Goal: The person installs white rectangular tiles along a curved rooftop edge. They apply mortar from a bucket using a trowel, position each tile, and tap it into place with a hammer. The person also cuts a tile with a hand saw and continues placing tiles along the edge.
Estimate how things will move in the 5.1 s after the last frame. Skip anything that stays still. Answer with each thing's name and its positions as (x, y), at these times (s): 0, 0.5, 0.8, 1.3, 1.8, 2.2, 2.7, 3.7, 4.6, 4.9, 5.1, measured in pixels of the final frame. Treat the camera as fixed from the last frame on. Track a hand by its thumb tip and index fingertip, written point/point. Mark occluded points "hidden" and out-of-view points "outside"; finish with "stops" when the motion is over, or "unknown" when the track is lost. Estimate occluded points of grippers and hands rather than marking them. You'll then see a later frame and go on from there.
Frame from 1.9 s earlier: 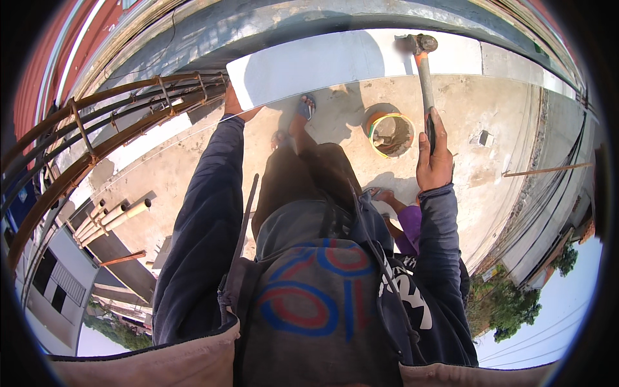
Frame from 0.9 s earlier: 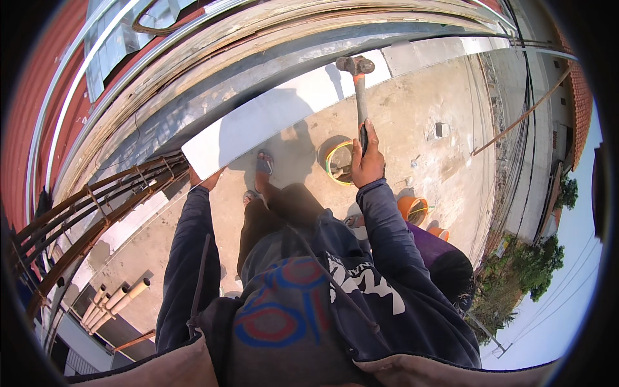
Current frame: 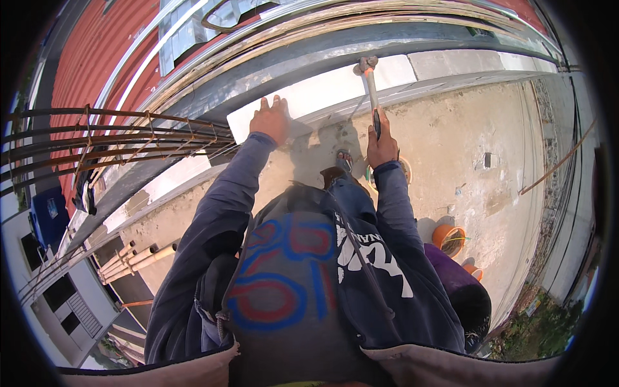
hammer with orange and black handle: (372, 97) (370, 92) (400, 93) (396, 67) (368, 52) (389, 42) stops
left hand: (284, 119)/(282, 99) (278, 127)/(278, 105) (276, 131)/(275, 108) (300, 164)/(293, 139) (291, 271)/(284, 270) (266, 242)/(263, 239) (207, 252)/(204, 249) (177, 234)/(180, 233) (157, 205)/(157, 208) (146, 196)/(147, 198) (142, 194)/(144, 197)
right hand: (372, 127)/(381, 107) (387, 125)/(384, 103) (411, 119)/(416, 113) (421, 70)/(424, 60) (399, 55)/(405, 40) (345, 112)/(342, 101) (350, 242)/(353, 236) (255, 262)/(261, 261) (229, 256)/(233, 250) (222, 253)/(226, 248) (221, 248)/(225, 244)

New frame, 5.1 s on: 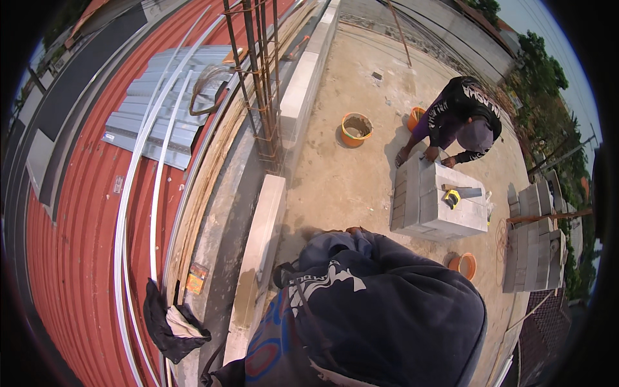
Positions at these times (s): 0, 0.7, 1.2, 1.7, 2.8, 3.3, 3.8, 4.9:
orange mortar bucket with yellow handle: (355, 130) (355, 130) (355, 130) (355, 130) (349, 82) (335, 80) (340, 103) (391, 220)
trowel with wooden handle: hidden (356, 134) (356, 134) (356, 134) (364, 82) (324, 55) (341, 69) (311, 155)
left hand: (238, 307)/(241, 311) (235, 260)/(235, 265) (309, 169)/(306, 174) (329, 124)/(326, 132) (335, 74)/(339, 82) (328, 75)/(334, 80) (340, 102)/(347, 109) (424, 238)/(421, 238)
right hand: (347, 249)/(345, 246) (371, 212)/(369, 213) (372, 149)/(371, 151) (356, 130)/(358, 133) (373, 73)/(369, 77) (325, 49)/(326, 52) (356, 62)/(350, 62) (328, 142)/(321, 147)

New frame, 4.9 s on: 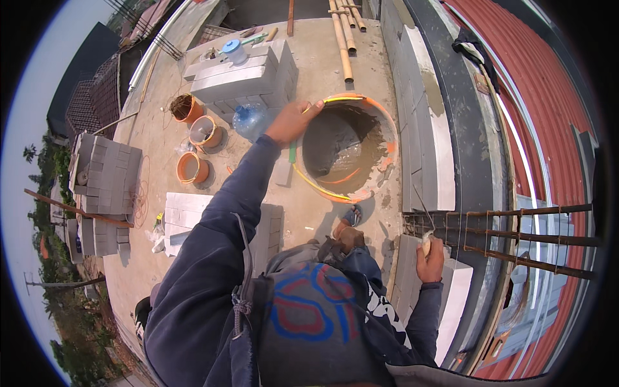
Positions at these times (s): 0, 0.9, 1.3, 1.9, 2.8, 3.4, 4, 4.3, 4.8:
orange mortar bucket with yellow handle: (345, 147) (375, 62) (381, 54) (404, 132) (375, 268) (374, 273) (371, 227) (362, 231) (301, 245)
trowel with wooden handle: (427, 235) (419, 101) (412, 105) (380, 181) (379, 281) (352, 271) (371, 236) (361, 230) (298, 249)
left hand: (321, 104)/(310, 120) (379, 39)/(365, 48) (394, 45)/(378, 48) (417, 113)/(401, 107) (408, 260)/(400, 240) (399, 279)/(401, 261) (396, 251)/(408, 230) (399, 255)/(409, 233) (338, 268)/(351, 247)
right hand: (420, 247)/(428, 237) (417, 125)/(423, 120) (403, 119)/(408, 121) (377, 182)/(376, 186) (360, 275)/(363, 276) (340, 267)/(345, 272) (367, 216)/(369, 221) (346, 216)/(344, 220) (286, 225)/(290, 234)

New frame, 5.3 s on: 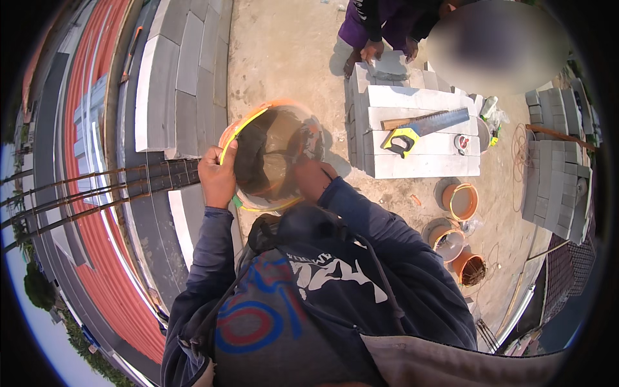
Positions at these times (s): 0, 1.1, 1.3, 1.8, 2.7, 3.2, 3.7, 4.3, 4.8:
orange mortar bucket with yellow handle: (272, 155) (333, 168) (353, 175) (405, 188) (435, 172) (438, 164) (438, 164) (438, 164) hidden
trowel with wooden handle: (295, 158) (366, 182) (380, 194) (449, 184) (449, 184) (449, 184) (449, 184) hidden hidden
left hand: (232, 143)/(225, 165) (287, 142)/(280, 161) (316, 145)/(307, 159) (377, 172)/(371, 163) (305, 181)/(297, 166) (243, 248)/(238, 249) (243, 222)/(241, 222) (212, 166)/(218, 165) (212, 188)/(216, 191)
right hand: (303, 180)/(299, 174) (400, 187)/(382, 189) (408, 200)/(387, 196) (444, 227)/(428, 216) (452, 224)/(440, 205) (416, 202)/(407, 197) (357, 178)/(359, 176) (254, 103)/(256, 98) (149, 45)/(139, 46)

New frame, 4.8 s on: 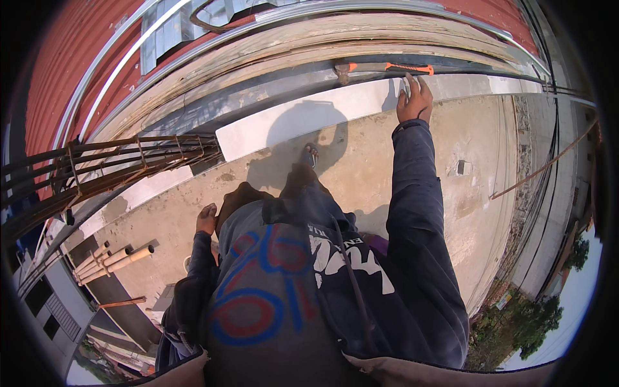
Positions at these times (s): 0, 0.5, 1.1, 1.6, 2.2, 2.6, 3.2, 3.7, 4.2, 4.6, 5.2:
hammer with orange and black handle: (383, 68) (381, 76) (305, 139) (284, 137) (283, 136) (296, 133) (414, 119) (419, 124) (395, 125) (303, 135) (285, 116)
left hand: (218, 206)/(217, 203) (247, 208)/(242, 205) (239, 151)/(240, 155) (243, 147)/(239, 155) (244, 150)/(240, 156) (239, 151)/(241, 155) (236, 152)/(236, 157) (237, 152)/(236, 158) (239, 152)/(238, 156) (242, 146)/(239, 155) (250, 163)/(246, 163)
right hand: (405, 94)/(408, 77) (404, 87)/(408, 78) (335, 165)/(336, 151) (319, 162)/(308, 143) (317, 160)/(306, 142) (326, 158)/(320, 140) (407, 151)/(414, 143) (413, 152)/(418, 147) (398, 154)/(401, 147) (334, 153)/(336, 143) (321, 117)/(319, 106)

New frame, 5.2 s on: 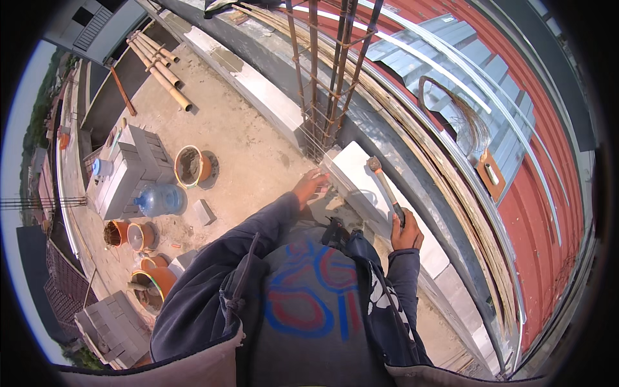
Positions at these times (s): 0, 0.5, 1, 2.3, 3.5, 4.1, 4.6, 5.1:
left hand: (327, 177)/(318, 172) (263, 260)/(254, 258) (261, 241)/(258, 236) (160, 185)/(161, 188) (144, 164)/(146, 170) (144, 92)/(151, 95) (133, 86)/(137, 89) (165, 131)/(172, 136)
right hand: (396, 216)/(402, 210) (398, 206)/(404, 200) (398, 202)/(410, 191) (238, 106)/(252, 88) (232, 101)/(236, 99) (191, 74)/(193, 72) (184, 70)/(184, 72) (158, 92)/(155, 94)

